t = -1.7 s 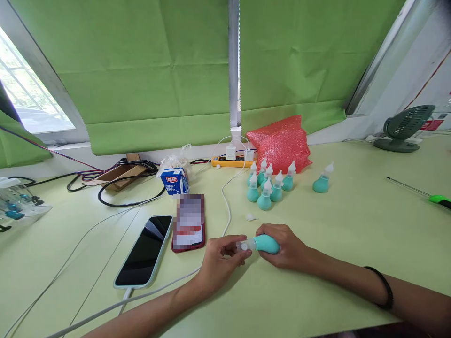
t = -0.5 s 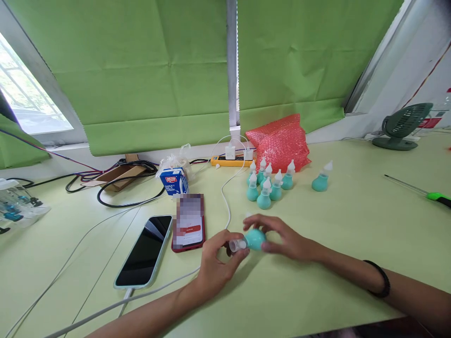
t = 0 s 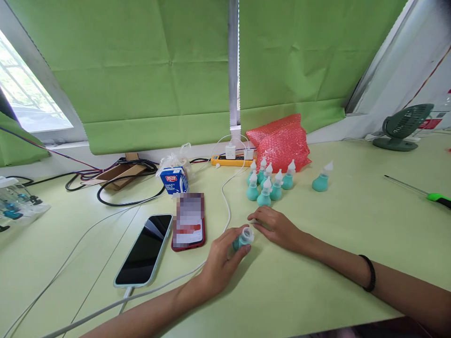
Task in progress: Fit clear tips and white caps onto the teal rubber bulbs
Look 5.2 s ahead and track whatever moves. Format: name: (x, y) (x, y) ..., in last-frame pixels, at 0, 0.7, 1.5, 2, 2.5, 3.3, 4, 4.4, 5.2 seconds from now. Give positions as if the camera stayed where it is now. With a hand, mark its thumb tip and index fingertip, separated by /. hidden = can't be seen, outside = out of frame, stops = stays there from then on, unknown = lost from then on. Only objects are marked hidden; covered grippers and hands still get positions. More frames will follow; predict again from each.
teal rubber bulb: (242, 241) (234, 250) (234, 252) (233, 251) (231, 251) (232, 256) (233, 250) (232, 251) (238, 226)
white cone cap: (252, 219) (255, 237) (254, 240) (250, 237) (251, 237) (251, 244) (252, 239) (250, 238) (253, 204)
left hand: (247, 244)/(250, 233) (251, 247)/(250, 245) (250, 250)/(249, 249) (246, 246)/(245, 247) (247, 246)/(247, 246) (249, 251)/(250, 250) (250, 249)/(248, 247) (248, 247)/(247, 247) (241, 240)/(235, 219)
right hand: (256, 224)/(248, 222) (260, 234)/(252, 236) (259, 239)/(250, 236) (254, 232)/(252, 240) (253, 231)/(256, 243) (255, 244)/(258, 248) (257, 238)/(258, 244) (254, 233)/(258, 245) (251, 197)/(255, 207)

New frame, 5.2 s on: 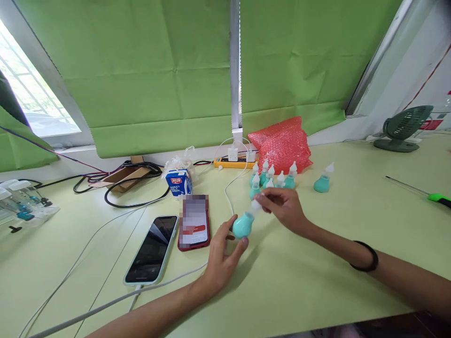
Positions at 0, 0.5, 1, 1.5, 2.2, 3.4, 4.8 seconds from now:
teal rubber bulb: (243, 225) (241, 188) (245, 188) stops
teal rubber bulb: (280, 186) (280, 186) (280, 186) (278, 192) (277, 243) (275, 237) (267, 244)
white cone cap: (257, 204) (241, 174) (245, 174) stops
left hand: (246, 239)/(240, 218) (242, 247)/(251, 240) (242, 250)/(253, 243) (241, 250)/(253, 244) (243, 243)/(247, 235) (249, 239)/(249, 247) (246, 244)/(251, 244)
right hand: (255, 197)/(259, 207) (240, 173)/(247, 178) (248, 163)/(247, 159) (277, 185)/(277, 169) (278, 248)/(273, 245) (267, 241)/(257, 229) (255, 247)/(255, 249)

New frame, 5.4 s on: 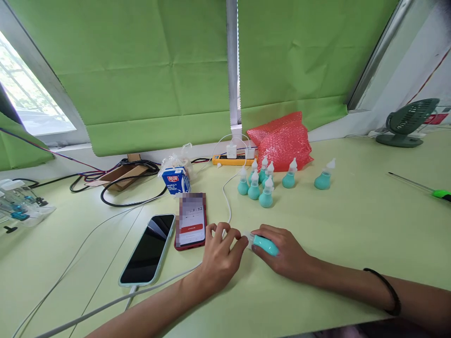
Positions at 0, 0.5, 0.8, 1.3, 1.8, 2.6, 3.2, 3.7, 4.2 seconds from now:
teal rubber bulb: (265, 245) (265, 245) (265, 239) (266, 242) (268, 232) (274, 278) (273, 245) (255, 219) (253, 218)
left hand: (240, 240)/(246, 241) (239, 243)/(243, 242) (239, 241)/(243, 240) (241, 241)/(248, 240) (237, 235)/(244, 232) (268, 295)/(247, 284) (271, 293)/(252, 282) (249, 250)/(253, 238) (243, 244)/(252, 242)
right hand: (254, 246)/(251, 241) (255, 244)/(250, 238) (254, 240)/(252, 239) (254, 242)/(251, 240) (257, 229)/(254, 230) (266, 297)/(263, 285) (270, 260)/(256, 256) (257, 222)/(249, 207) (272, 197)/(281, 178)

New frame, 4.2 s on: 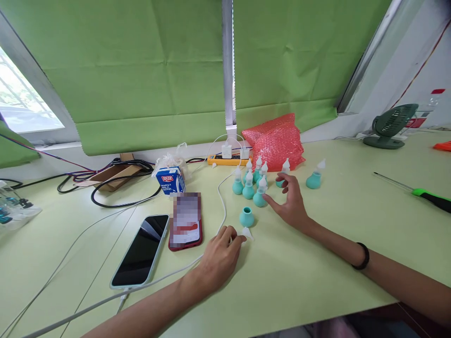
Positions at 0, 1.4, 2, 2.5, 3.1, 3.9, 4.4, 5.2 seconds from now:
teal rubber bulb: (260, 198) (268, 252) (263, 239) (260, 244) (258, 247) (262, 237) (260, 245) (262, 248)
left hand: (237, 243)/(245, 241) (231, 239)/(233, 254) (230, 234)/(233, 222) (239, 238)/(244, 233) (240, 239)/(244, 241) (234, 241)/(238, 246) (237, 242)/(247, 239) (228, 237)/(237, 233)
right hand: (265, 196)/(274, 178) (262, 256)/(256, 251) (255, 243)/(251, 233) (252, 246)/(245, 238) (252, 246)/(247, 236) (251, 242)/(253, 237) (252, 247)/(250, 241) (250, 257)/(252, 243)

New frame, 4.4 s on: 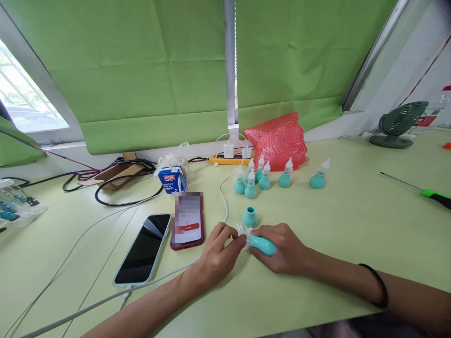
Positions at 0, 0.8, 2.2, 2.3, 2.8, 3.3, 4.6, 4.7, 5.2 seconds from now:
teal rubber bulb: (262, 245) (264, 248) (264, 213) stops
teal rubber bulb: (250, 190) (250, 190) (250, 190) (250, 190) (250, 190) (263, 178) (273, 250) (272, 246) (263, 253)
clear plastic tip: (251, 181) (251, 181) (251, 181) (251, 181) (251, 181) (272, 162) (258, 241) (256, 236) (241, 240)
left hand: (239, 242)/(249, 239) (230, 237)/(239, 233) (238, 240)/(246, 223) (241, 245)/(247, 222) (242, 247)/(251, 225) (244, 248)/(248, 226) (239, 233)/(236, 236) (240, 237)/(239, 230) (245, 245)/(248, 232)
right hand: (254, 247)/(252, 241) (252, 257)/(254, 243) (260, 212)/(258, 206) (260, 212)/(258, 206) (249, 200)/(243, 186) (259, 191)/(263, 167) (263, 252)/(260, 240) (260, 249)/(257, 233) (252, 238)/(247, 235)

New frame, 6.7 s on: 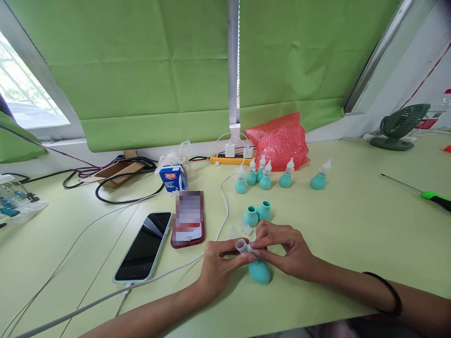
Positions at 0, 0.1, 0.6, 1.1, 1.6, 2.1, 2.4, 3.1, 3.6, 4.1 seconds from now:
teal rubber bulb: (259, 269) (259, 269) (259, 271) (259, 269) (260, 270) (255, 264) (252, 257) (266, 257) (276, 277) (289, 212)
clear plastic tip: (243, 247) (243, 247) (242, 247) (243, 248) (244, 249) (242, 248) (238, 247) (245, 257) (253, 281) (257, 262)
left hand: (255, 256)/(253, 258) (256, 256)/(252, 259) (255, 257)/(253, 256) (256, 256)/(253, 257) (258, 259)/(252, 261) (254, 254)/(250, 251) (248, 253)/(246, 248) (260, 264)/(250, 257) (267, 288)/(253, 299) (253, 268)/(257, 257)
right hand: (255, 253)/(250, 251) (255, 253)/(252, 253) (255, 256)/(251, 256) (256, 250)/(252, 249) (261, 250)/(258, 255) (263, 234)/(259, 236) (255, 235)/(252, 237) (257, 265)/(250, 254) (273, 308)/(280, 298) (286, 213)/(274, 215)

